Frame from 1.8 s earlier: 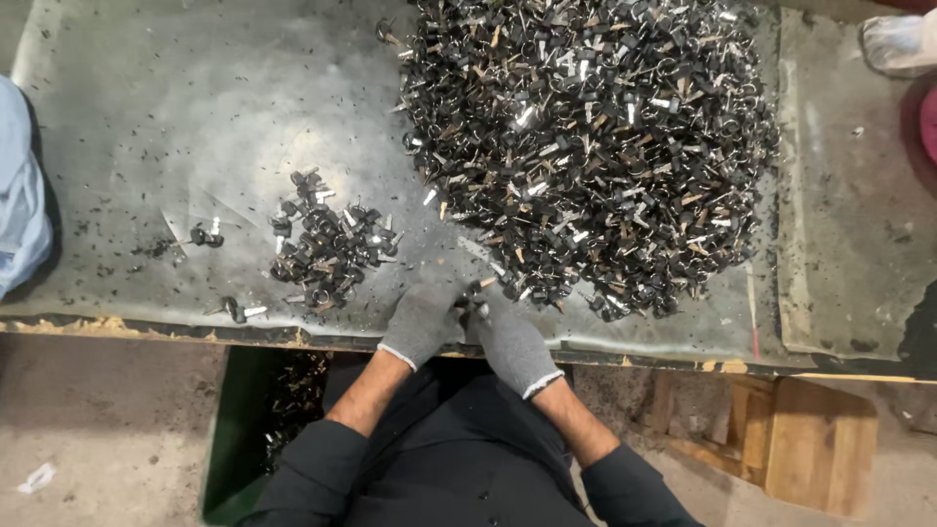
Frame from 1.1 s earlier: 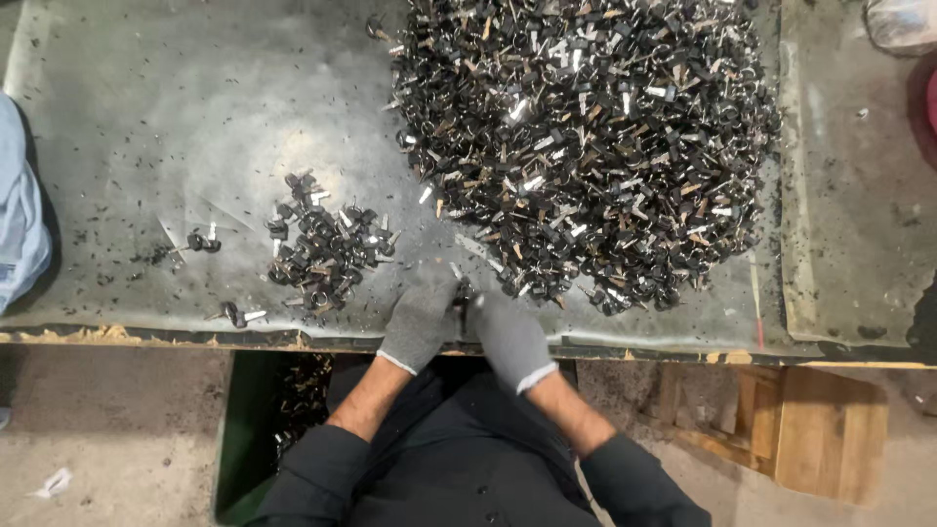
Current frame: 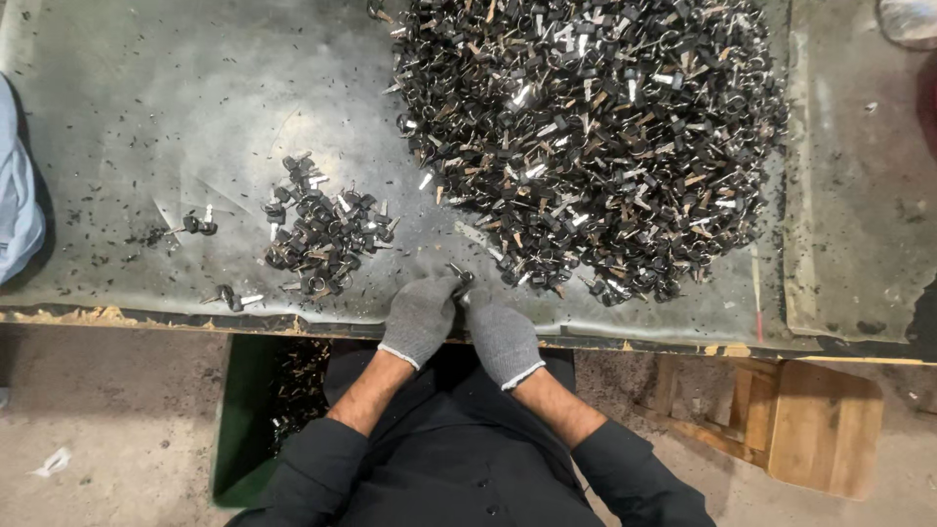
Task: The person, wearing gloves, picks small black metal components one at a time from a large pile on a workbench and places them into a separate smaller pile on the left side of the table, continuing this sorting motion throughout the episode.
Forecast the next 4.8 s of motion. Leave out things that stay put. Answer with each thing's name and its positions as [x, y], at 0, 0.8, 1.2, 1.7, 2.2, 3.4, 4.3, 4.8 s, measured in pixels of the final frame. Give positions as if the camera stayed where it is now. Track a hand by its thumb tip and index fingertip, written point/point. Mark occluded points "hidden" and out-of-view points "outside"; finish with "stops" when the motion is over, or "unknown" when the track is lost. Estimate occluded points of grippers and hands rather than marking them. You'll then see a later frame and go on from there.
black-headed key set: [463, 281] [464, 279] [463, 280] [357, 253] [229, 221] stops
black-headed key set: hidden hidden hidden hidden [486, 267] [474, 275] [465, 271] [465, 266]
left hand: [447, 295]/[460, 277] [448, 295]/[458, 282] [451, 294]/[456, 284] [487, 252]/[492, 248] [468, 280]/[474, 265] [459, 287]/[465, 276] stops
right hand: [476, 312]/[481, 296] [470, 305]/[483, 274] [473, 300]/[483, 278] [485, 317]/[494, 274] [482, 298]/[494, 282] [487, 311]/[489, 286] [476, 293]/[489, 287] [469, 300]/[473, 289]

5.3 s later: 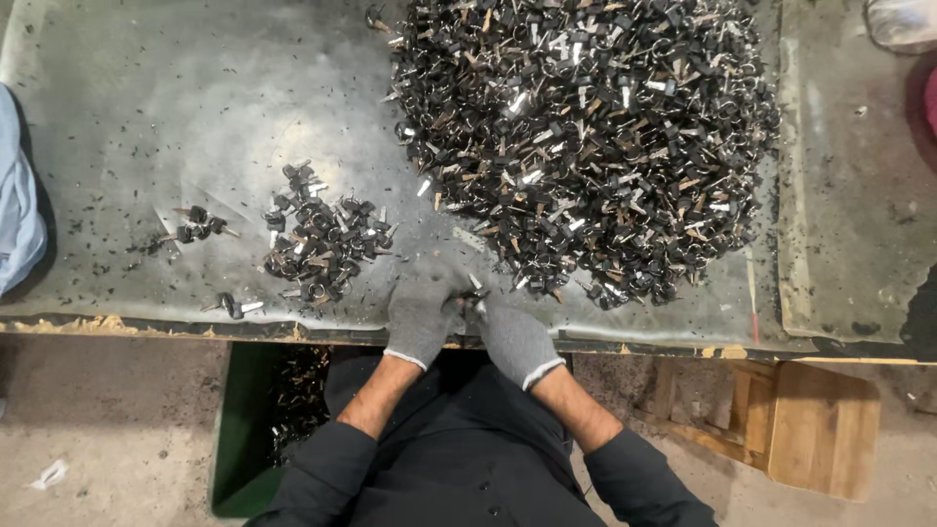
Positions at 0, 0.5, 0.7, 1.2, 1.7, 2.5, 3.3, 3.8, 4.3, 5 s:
left hand: [460, 301]/[456, 289] [455, 297]/[471, 282] [451, 301]/[460, 282] [451, 292]/[461, 273] [470, 301]/[460, 286] [457, 294]/[467, 277] [448, 294]/[444, 296] [507, 243]/[517, 225] [469, 296]/[469, 283] [465, 298]/[467, 281]
right hand: [481, 317]/[489, 303] [473, 310]/[480, 300] [471, 307]/[481, 283] [480, 335]/[476, 326] [484, 314]/[497, 308] [471, 307]/[478, 296] [472, 322]/[480, 311] [480, 331]/[488, 311] [481, 312]/[492, 299] [480, 309]/[491, 300]

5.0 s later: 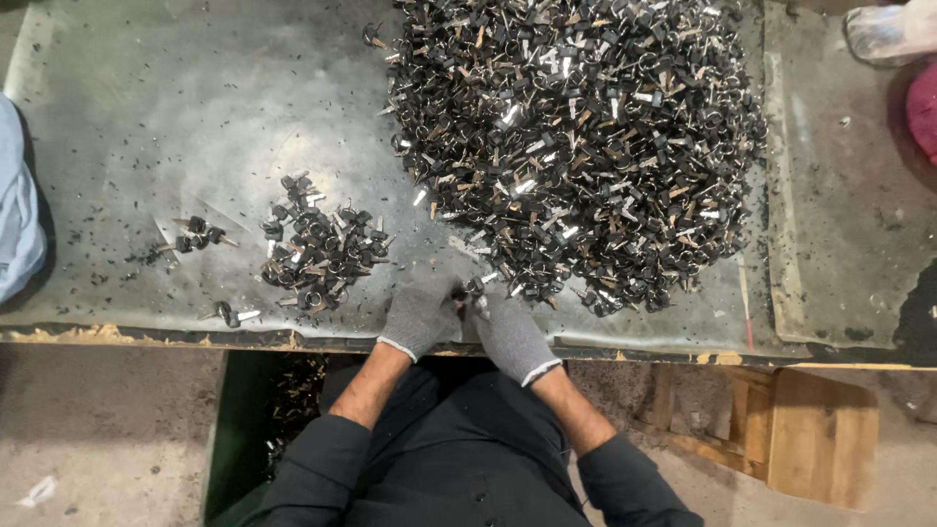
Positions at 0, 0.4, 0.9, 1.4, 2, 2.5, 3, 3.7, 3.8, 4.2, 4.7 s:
black-headed key set: [473, 288] [461, 282] [460, 282] [465, 295] [475, 295] [455, 278] [463, 300] [462, 293] [459, 294] [451, 293] hidden
left hand: [462, 300]/[464, 283] [456, 297]/[464, 270] [451, 301]/[456, 283] [458, 304]/[457, 301] [468, 302]/[460, 288] [452, 303]/[453, 281] [453, 304]/[455, 289] [448, 306]/[461, 284] [448, 308]/[451, 282] [449, 313]/[448, 310] [396, 278]/[388, 295]
right hand: [477, 312]/[489, 304] [480, 310]/[489, 304] [472, 308]/[487, 294] [464, 324]/[476, 319] [485, 317]/[498, 320] [471, 315]/[474, 292] [475, 315]/[485, 304] [462, 316]/[472, 306] [464, 308]/[473, 295] stops

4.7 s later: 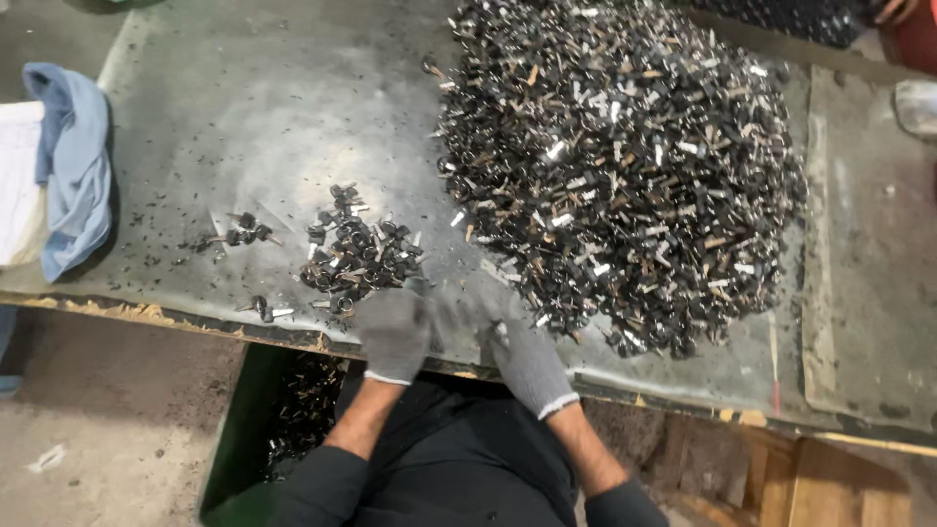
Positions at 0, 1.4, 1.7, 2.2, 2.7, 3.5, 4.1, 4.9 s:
small pile of black-headed keys: [360, 256] [262, 207] [252, 203] [251, 205] [264, 216] stops
left hand: [429, 297]/[419, 312] [370, 199]/[336, 148] [345, 166]/[296, 125] [351, 226]/[314, 202] [523, 295]/[522, 281] [491, 323]/[494, 310] [488, 322]/[498, 302] [487, 325]/[491, 319]
right hand: [492, 341]/[505, 323] [500, 339]/[513, 327] [498, 334]/[509, 324] [504, 337]/[516, 322] [515, 362]/[530, 345] [499, 343]/[511, 330] [504, 337]/[508, 323] [509, 338]/[512, 329]

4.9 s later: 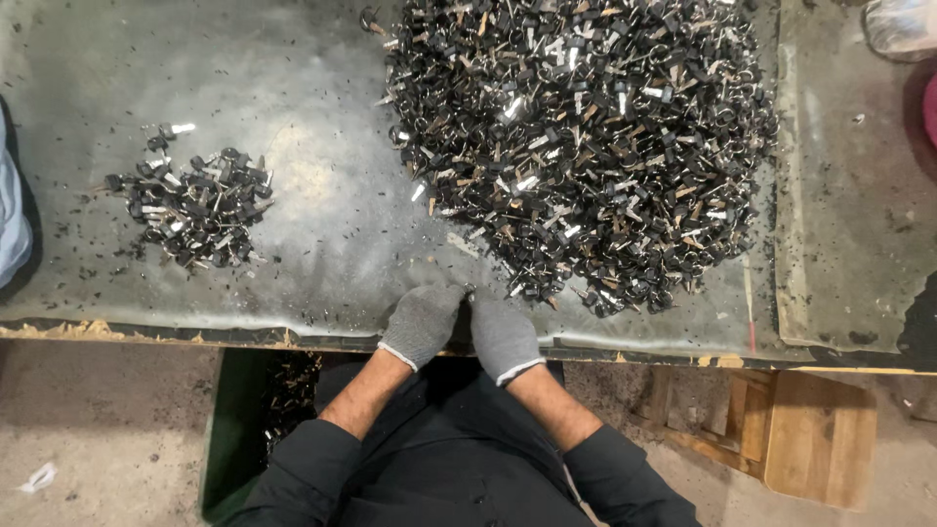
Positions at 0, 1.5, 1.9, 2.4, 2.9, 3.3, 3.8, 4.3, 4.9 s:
black-headed key set: [468, 293] [464, 298] [460, 298] [460, 298] [460, 297] [456, 303] [456, 300] [450, 303] [454, 289]
left hand: [456, 299]/[460, 292] [454, 304]/[464, 283] [448, 306]/[459, 286] [443, 302]/[454, 287] [446, 306]/[449, 298] [445, 312]/[439, 310] [444, 313]/[443, 310] [446, 298]/[440, 296] [452, 304]/[453, 294]
right hand: [481, 309]/[484, 300] [472, 321]/[472, 311] [468, 318]/[480, 311] [457, 316]/[467, 309] [472, 331]/[479, 316] [468, 323]/[477, 310] [461, 319]/[468, 314] [465, 352]/[466, 320] [462, 318]/[478, 278]

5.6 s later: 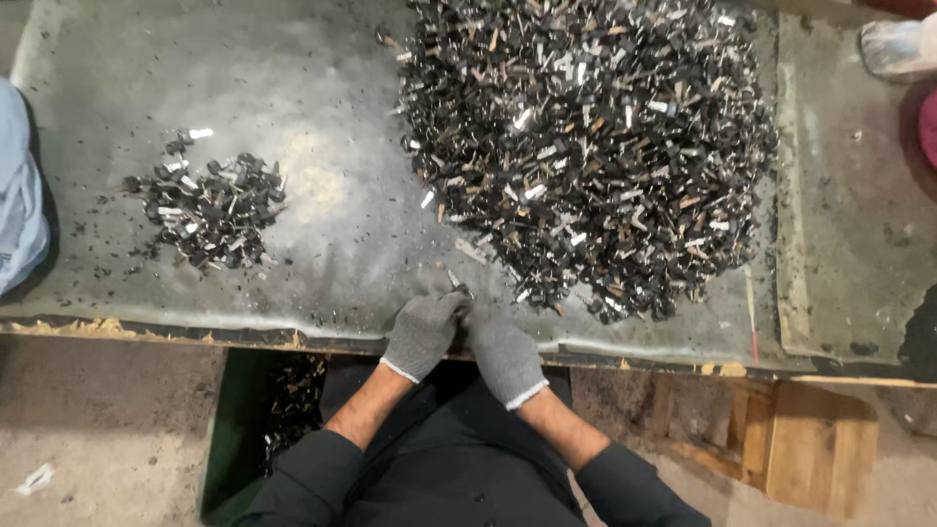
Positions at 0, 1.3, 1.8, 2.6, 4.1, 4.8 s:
handful of black-headed keys: hidden hidden [533, 244] [493, 288] stops
black-headed key set: hidden hidden hidden [475, 321] [444, 312] hidden
left hand: [456, 304]/[468, 289] [440, 280]/[435, 281] [554, 299]/[551, 258] [471, 323]/[456, 315] [434, 322]/[438, 301] [465, 315]/[475, 287]
right hand: [482, 327]/[484, 295] [479, 322]/[491, 298] [489, 337]/[500, 322] [490, 343]/[498, 337] [460, 331]/[467, 321] [450, 361]/[455, 344]

